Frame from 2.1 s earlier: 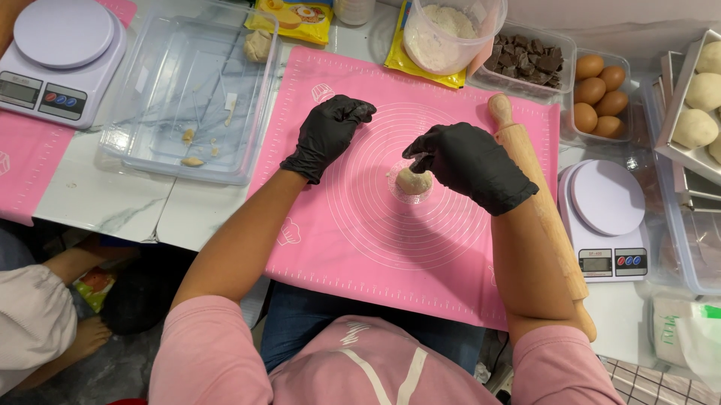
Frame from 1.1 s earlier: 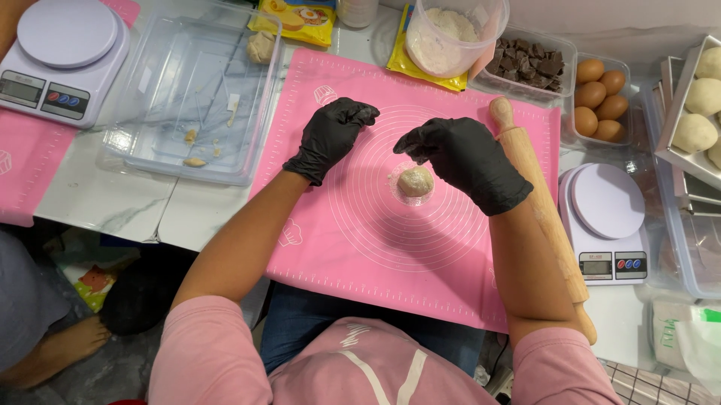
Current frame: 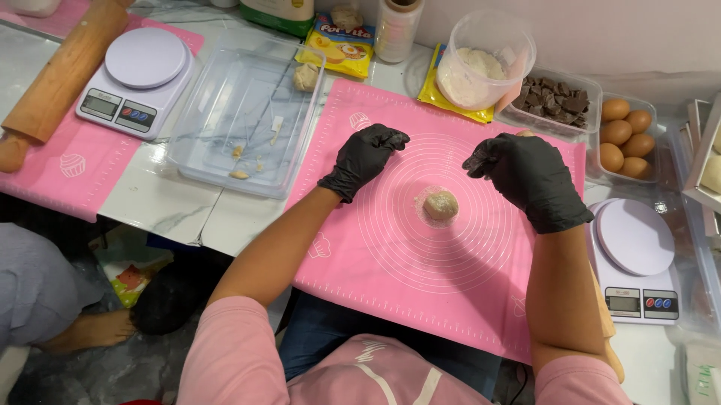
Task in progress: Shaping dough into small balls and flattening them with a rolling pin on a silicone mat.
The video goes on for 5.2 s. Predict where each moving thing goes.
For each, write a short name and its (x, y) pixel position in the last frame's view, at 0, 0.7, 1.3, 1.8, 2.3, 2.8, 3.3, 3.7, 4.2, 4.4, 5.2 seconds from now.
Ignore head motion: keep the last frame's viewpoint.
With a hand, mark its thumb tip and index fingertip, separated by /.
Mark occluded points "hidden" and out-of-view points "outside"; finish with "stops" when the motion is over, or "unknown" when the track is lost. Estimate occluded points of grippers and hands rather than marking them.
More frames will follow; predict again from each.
right hand: (483, 166)/(478, 163) (477, 175)/(468, 171) (490, 179)/(470, 180) (487, 188)/(477, 191) (465, 195)/(452, 200) (450, 204)/(435, 204) (449, 198)/(442, 201) (454, 192)/(444, 191) (460, 201)/(459, 198) (450, 197)/(453, 193) (430, 202)/(432, 187)

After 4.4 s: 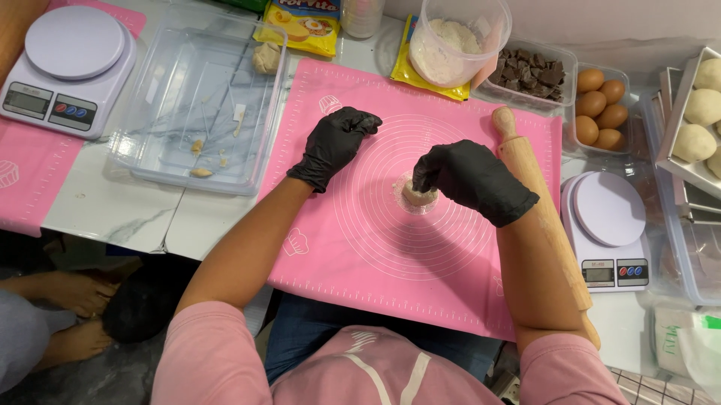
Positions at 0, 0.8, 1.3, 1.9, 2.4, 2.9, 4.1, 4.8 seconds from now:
right hand: (428, 182)/(431, 177) (408, 188)/(409, 173) (435, 176)/(433, 174) (424, 183)/(434, 175) (434, 189)/(434, 173) (431, 190)/(429, 172) (423, 168)/(415, 145) (503, 200)/(503, 162)

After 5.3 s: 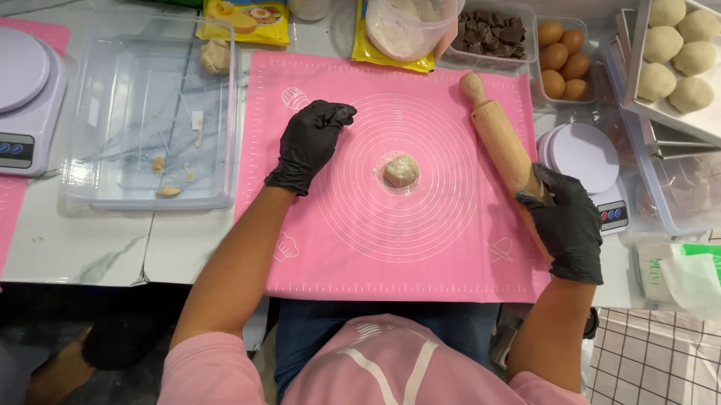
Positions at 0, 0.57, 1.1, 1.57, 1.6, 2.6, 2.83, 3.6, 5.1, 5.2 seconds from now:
wooden rolling pin: (523, 186) (522, 184) (520, 185) (482, 154) (471, 156) (409, 168) (407, 169) (407, 152) (407, 162) (408, 168)
floured piece of dough: (401, 172) (401, 172) (401, 172) (401, 172) (401, 172) (399, 185) (399, 188) (398, 177) (401, 184) (402, 153)
left hand: (337, 117)/(351, 113) (350, 113)/(348, 115) (345, 114)/(350, 113) (320, 102)/(330, 78) (322, 104)/(333, 79) (373, 137)/(368, 125) (373, 143)/(375, 119) (373, 124)/(363, 81) (381, 135)/(358, 97) (388, 150)/(366, 110)
right hand: (522, 197)/(539, 168) (515, 181)/(533, 154) (501, 189)/(529, 154) (481, 191)/(486, 123) (471, 189)/(470, 123) (414, 188)/(401, 142) (442, 150)/(435, 140) (436, 122)/(435, 88) (440, 128)/(441, 98) (449, 136)/(442, 110)

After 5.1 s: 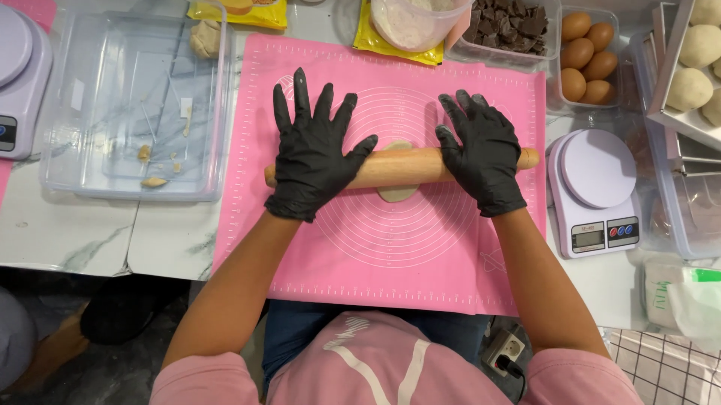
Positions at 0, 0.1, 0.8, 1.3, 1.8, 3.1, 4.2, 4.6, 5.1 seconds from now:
wooden rolling pin: (401, 168) (402, 175) (404, 174) (395, 155) (401, 191) (403, 212) (401, 184) (402, 215) (388, 196)
floured piece of dough: (397, 187) (400, 154) (397, 155) (397, 182) (396, 163) (396, 172) (395, 159) (397, 174) (397, 174)
left hand: (375, 138)/(353, 94) (380, 156)/(360, 110) (375, 164)/(347, 108) (357, 119)/(332, 83) (374, 198)/(354, 147) (389, 250)/(364, 186) (375, 189)/(343, 129) (360, 235)/(352, 192) (338, 198)/(354, 146)
right hand: (442, 131)/(445, 98) (450, 140)/(445, 111) (436, 132)/(436, 120) (420, 108)/(426, 77) (440, 170)/(436, 133) (428, 222)/(441, 171) (408, 191)/(416, 137) (443, 241)/(459, 179) (447, 259)/(458, 212)

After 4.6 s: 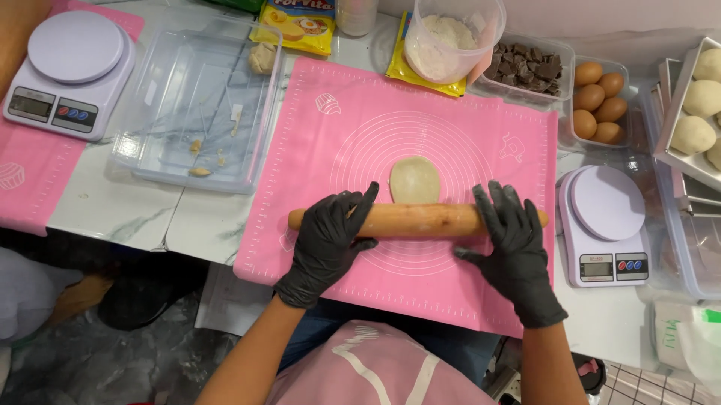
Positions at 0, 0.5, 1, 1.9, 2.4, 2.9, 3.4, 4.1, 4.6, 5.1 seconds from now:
wooden rolling pin: (418, 220) (407, 201) (418, 195) (436, 174) (400, 186) (413, 181) (442, 183) (455, 176) (443, 176) (401, 181)
floured piece of dough: (415, 183) (415, 183) (426, 178) (411, 185) (425, 179) (433, 173) (410, 193) (418, 195) (413, 188) (427, 171)
left hand: (376, 237)/(374, 194) (361, 197)/(381, 151) (438, 177)/(452, 138) (478, 139)/(456, 129) (406, 156)/(420, 127) (431, 148)/(439, 112) (481, 145)/(475, 123) (502, 121)/(487, 121) (488, 130)/(469, 121) (399, 142)/(408, 111)
right hand: (454, 250)/(474, 191) (457, 267)/(471, 223) (440, 254)/(465, 215) (441, 250)/(474, 189) (380, 300)/(395, 234) (415, 287)/(427, 225) (457, 267)/(493, 203) (472, 251)/(512, 208) (436, 269)/(485, 214) (366, 335)/(381, 253)

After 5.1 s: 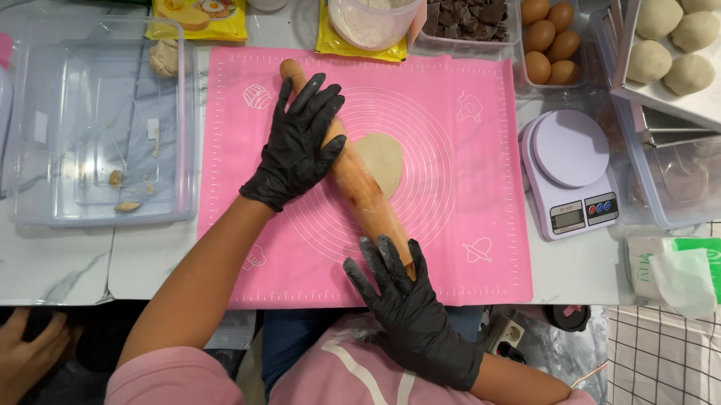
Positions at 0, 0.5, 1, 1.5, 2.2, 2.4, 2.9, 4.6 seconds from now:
wooden rolling pin: (354, 178) (383, 161) (361, 164) (359, 168) (398, 148) (403, 145) (370, 161) (335, 184)
floured piece of dough: (377, 164) (363, 185) (382, 161) (381, 161) (371, 182) (374, 181) (378, 165) (372, 170)
left hand: (342, 136)/(345, 99) (406, 117)/(394, 86) (370, 127)/(367, 88) (357, 137)/(350, 93) (433, 106)/(419, 72) (438, 104)/(424, 69) (382, 120)/(388, 93) (339, 155)/(343, 117)
right hand: (351, 341)/(347, 261) (398, 256)/(424, 204) (371, 288)/(379, 234) (371, 290)/(376, 236) (434, 230)/(451, 184) (438, 227)/(457, 180) (372, 280)/(382, 222) (329, 303)/(307, 292)

